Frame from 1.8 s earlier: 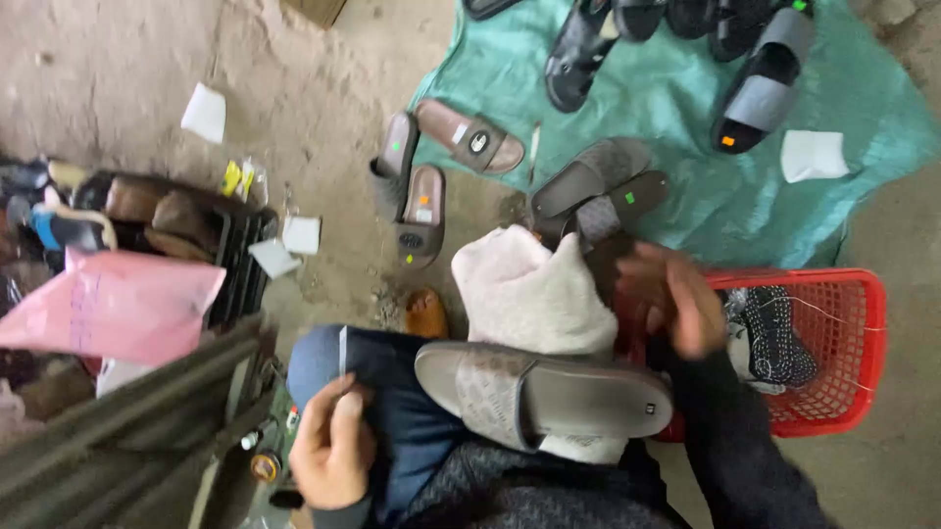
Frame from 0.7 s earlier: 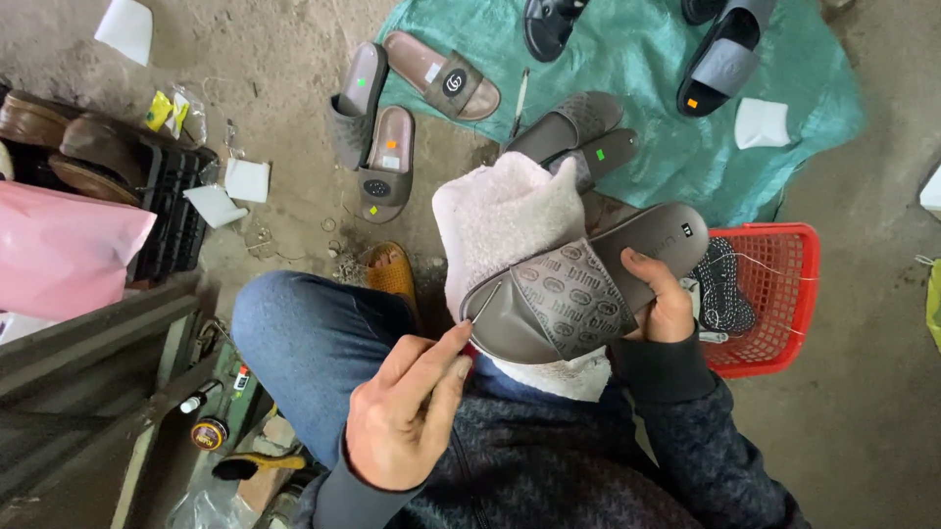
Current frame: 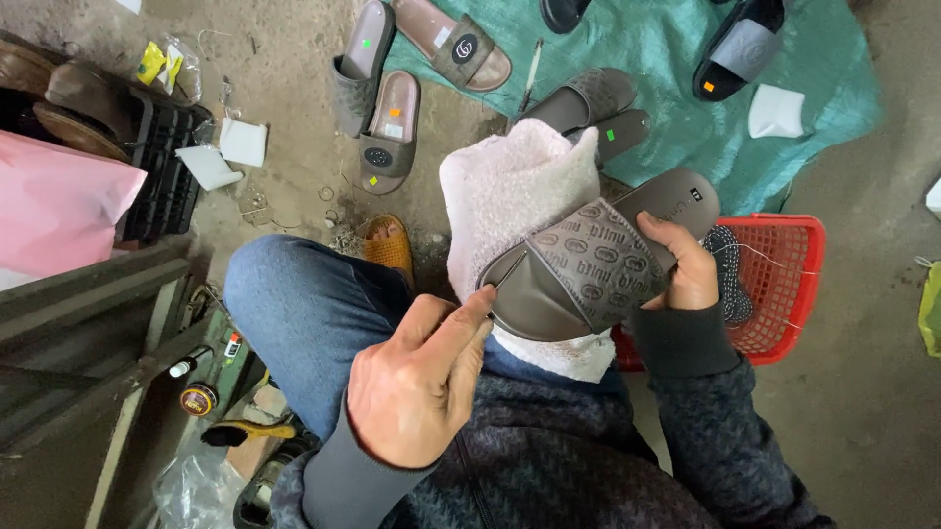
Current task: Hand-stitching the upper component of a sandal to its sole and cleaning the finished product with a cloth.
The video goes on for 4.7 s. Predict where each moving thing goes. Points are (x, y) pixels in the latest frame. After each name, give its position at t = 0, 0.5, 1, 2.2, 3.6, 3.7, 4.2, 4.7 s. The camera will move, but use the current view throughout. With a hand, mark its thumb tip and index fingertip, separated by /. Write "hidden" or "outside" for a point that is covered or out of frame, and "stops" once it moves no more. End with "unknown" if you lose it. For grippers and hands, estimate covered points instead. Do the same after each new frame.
gray patterned slide sandal: (603, 259) (602, 259) (618, 276) (502, 322) (408, 402) (419, 411) (422, 407) (422, 401)
wooden-handled stitching awl: (485, 297) (485, 292) (471, 289) (423, 304) (331, 338) (338, 342) (342, 342) (351, 326)
left hand: (481, 336)/(487, 294) (464, 340)/(484, 293) (451, 328)/(473, 283) (434, 300)/(455, 274) (350, 336)/(363, 319) (360, 340)/(372, 324) (360, 349)/(371, 328) (427, 319)/(402, 235)
right hand: (650, 220)/(639, 215) (648, 219)/(645, 220) (680, 277)/(631, 220) (508, 337)/(507, 318) (668, 265)/(659, 258) (648, 276)/(641, 272) (630, 266)/(633, 273) (568, 298)/(559, 302)

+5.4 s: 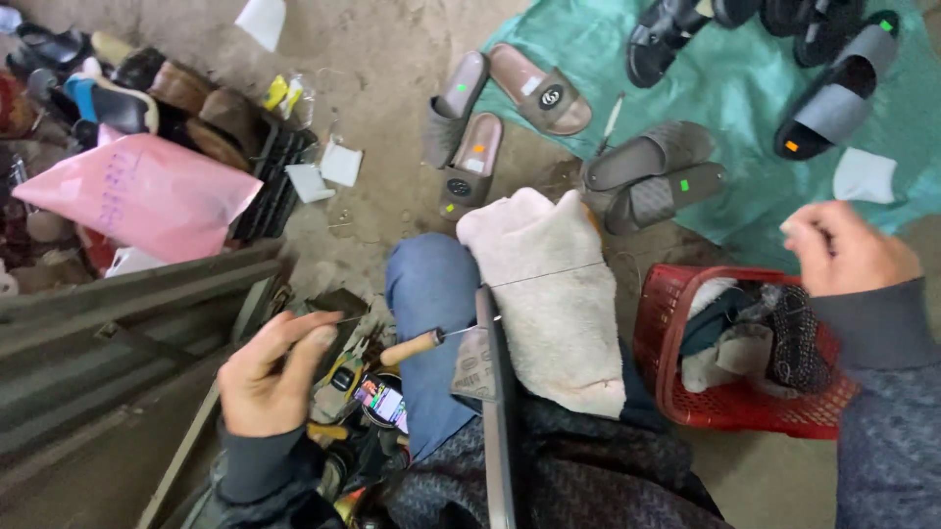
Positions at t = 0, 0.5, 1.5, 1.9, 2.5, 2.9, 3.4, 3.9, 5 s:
gray patterned slide sandal: (494, 404) (494, 404) (499, 399) (488, 399) (488, 393) (495, 389) (499, 387) (521, 386) (508, 379)
wooden-handled stitching awl: (426, 341) (438, 338) (460, 331) (455, 327) (459, 327) (464, 323) (462, 327) (474, 319) (380, 369)
thin dark stitching thread: (551, 273) (481, 314) (505, 261) (471, 266) (499, 271) (502, 308) (502, 301) (589, 273) (488, 287)
left hand: (327, 330)/(335, 318) (419, 351)/(419, 336) (456, 326)/(465, 323) (463, 324)/(472, 275) (449, 327)/(460, 315) (460, 318)/(466, 313) (460, 331)/(465, 323) (471, 320)/(472, 321) (409, 346)/(402, 318)
right hand: (798, 228)/(797, 223) (468, 360)/(454, 343) (528, 320)/(508, 302) (529, 334)/(506, 308) (639, 275)/(638, 248) (530, 334)/(515, 324) (529, 321)/(514, 308) (543, 321)/(503, 276) (589, 320)/(583, 311)

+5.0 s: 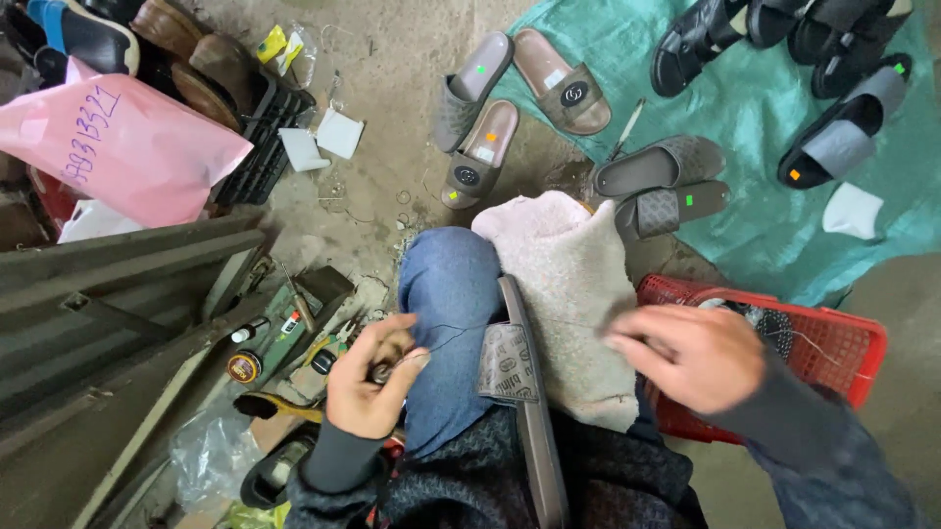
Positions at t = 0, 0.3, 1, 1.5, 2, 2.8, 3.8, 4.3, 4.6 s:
gray patterned slide sandal: (529, 400) (529, 400) (535, 404) (533, 404) (533, 404) (533, 404) (667, 393) (683, 343) (688, 310)
wooden-handled stitching awl: (382, 370) (393, 339) (328, 384) (312, 396) (343, 411) (417, 469) (453, 354) (522, 341) (540, 340)
thin dark stitching thread: (551, 323) (482, 331) (545, 333) (574, 335) (566, 338) (548, 320) stops
left hand: (421, 353)/(416, 323) (435, 321)/(454, 314) (333, 382)/(329, 410) (303, 375)/(321, 369) (386, 377)/(393, 388) (447, 459)/(466, 466) (445, 386)/(453, 341) (512, 362)/(532, 332) (518, 370)/(537, 340)
right hand: (615, 345)/(605, 334) (652, 450)/(640, 477) (505, 366)/(535, 277) (699, 327)/(709, 364) (782, 345)/(799, 396) (787, 340)/(823, 322) (633, 438)/(671, 326) (774, 335)/(747, 258) (770, 264)/(707, 255)

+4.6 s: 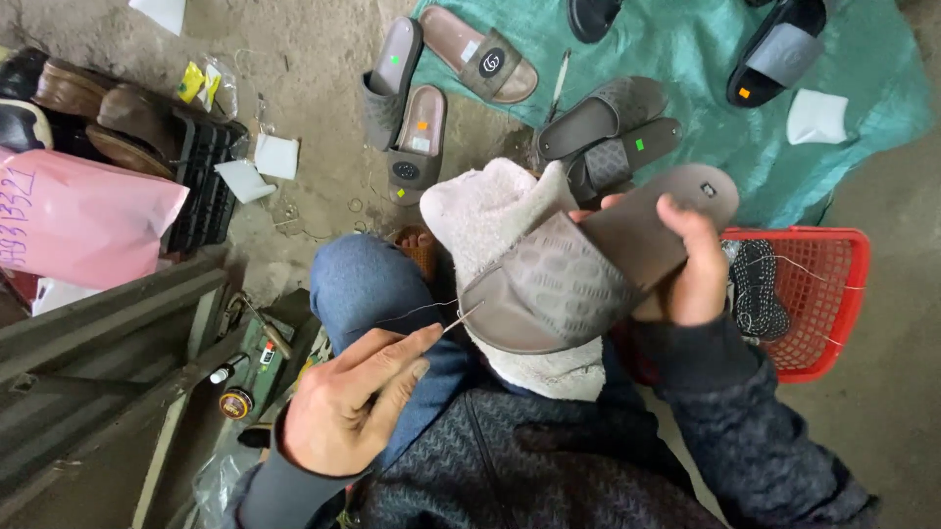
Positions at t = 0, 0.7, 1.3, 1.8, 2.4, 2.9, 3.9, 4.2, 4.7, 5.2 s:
gray patterned slide sandal: (600, 267) (603, 250) (600, 250) (541, 398) (522, 357) (521, 354) (444, 427) (460, 428) (430, 405) (437, 408)
wooden-handled stitching awl: (438, 334) (463, 283) (468, 284) (443, 335) (425, 332) (435, 326) (394, 364) (405, 365) (377, 357) (374, 358)
thin dark stitching thread: (423, 307) (423, 307) (423, 307) (423, 307) (423, 307) (423, 307) (509, 408) (534, 436) (440, 324) (443, 324)
left hand: (419, 369)/(435, 334) (430, 320)/(462, 277) (442, 322)/(468, 279) (427, 352)/(457, 319) (418, 344)/(438, 320) (437, 335)/(453, 313) (388, 384)/(404, 363) (400, 373)/(414, 360) (387, 378)/(394, 343) (395, 374)/(390, 348)
right hand: (667, 203)/(610, 206) (687, 144)/(626, 166) (680, 154)/(615, 178) (544, 407)/(533, 330) (517, 393)/(499, 375) (506, 387)/(496, 374) (478, 357)/(482, 356) (533, 376)/(516, 381) (450, 331)/(441, 315) (469, 325)/(433, 290)

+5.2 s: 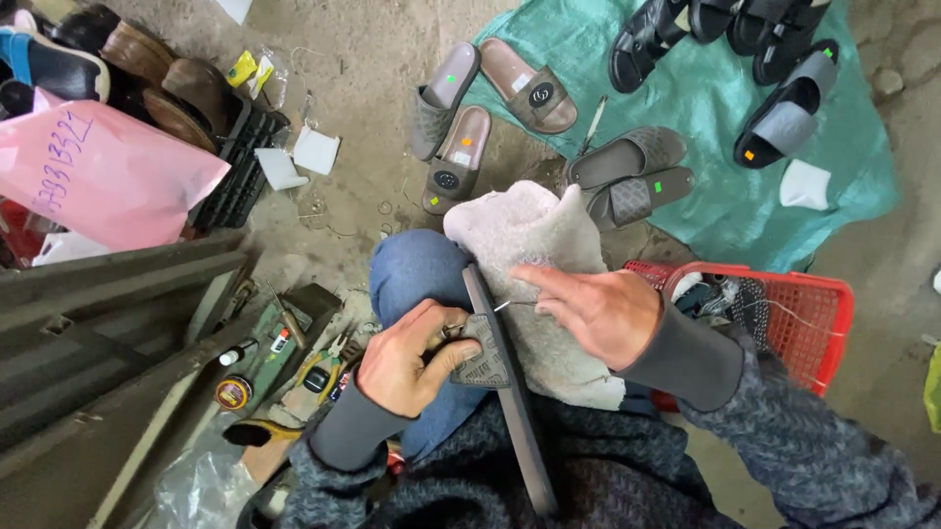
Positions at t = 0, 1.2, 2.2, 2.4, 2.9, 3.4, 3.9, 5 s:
gray patterned slide sandal: (506, 385) (516, 373) (527, 358) (527, 358) (527, 358) (527, 358) (576, 371) (623, 356)
wooden-handled stitching awl: (450, 331) (449, 322) (390, 329) (405, 326) (392, 321) (427, 331) (461, 303) (380, 350)
thin dark stitching thread: (522, 303) hidden (452, 301) (458, 300) (541, 309) (457, 300) hidden (488, 341)
left hand: (473, 346)/(463, 324) (491, 335)/(443, 334) (418, 329)/(373, 354) (437, 319)/(392, 345) (427, 315)/(398, 332) (447, 316)/(423, 343) (483, 296)/(482, 288) (444, 329)/(451, 331)
right hand: (542, 309)/(514, 271) (528, 337)/(504, 303) (591, 279)/(588, 314) (582, 332)/(586, 353) (583, 328)/(572, 293) (554, 375)/(544, 340) (582, 400)/(586, 341) (621, 417)/(644, 294)

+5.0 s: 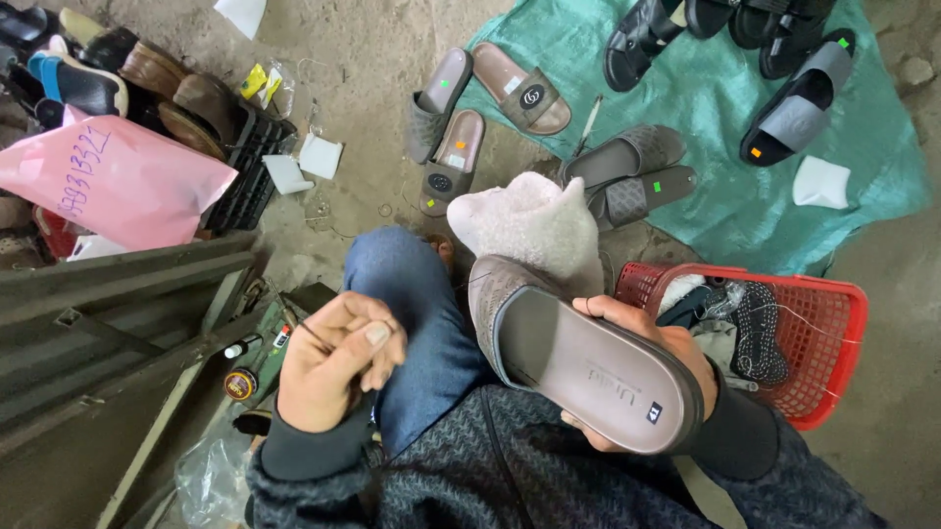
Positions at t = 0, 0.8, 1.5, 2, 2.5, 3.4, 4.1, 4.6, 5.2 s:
gray patterned slide sandal: (576, 357) (545, 368) (534, 376) (536, 375) (538, 370) (504, 380) (492, 374) (591, 354) (619, 287)
wooden-handled stitching awl: (321, 344) (390, 439) (389, 441) (340, 470) (343, 477) (310, 354) (308, 322) (379, 343) (480, 317)
thin dark stitching thread: (434, 338) (447, 351) (461, 365) (439, 373) (440, 373) (534, 314) (450, 288) stops
left hand: (385, 326)/(392, 328) (444, 403)/(438, 405) (452, 398)/(438, 399) (401, 414)/(387, 420) (403, 420)/(389, 426) (333, 332)/(341, 339) (318, 337)/(311, 314) (377, 373)/(380, 334) (462, 346)/(483, 314)
right hand: (574, 417)/(596, 295) (565, 412)/(561, 328) (547, 415)/(547, 340) (552, 402)/(550, 338) (549, 405)/(552, 338) (591, 320)/(612, 332) (518, 400)/(489, 383) (578, 409)/(598, 301) (689, 231)/(638, 230)

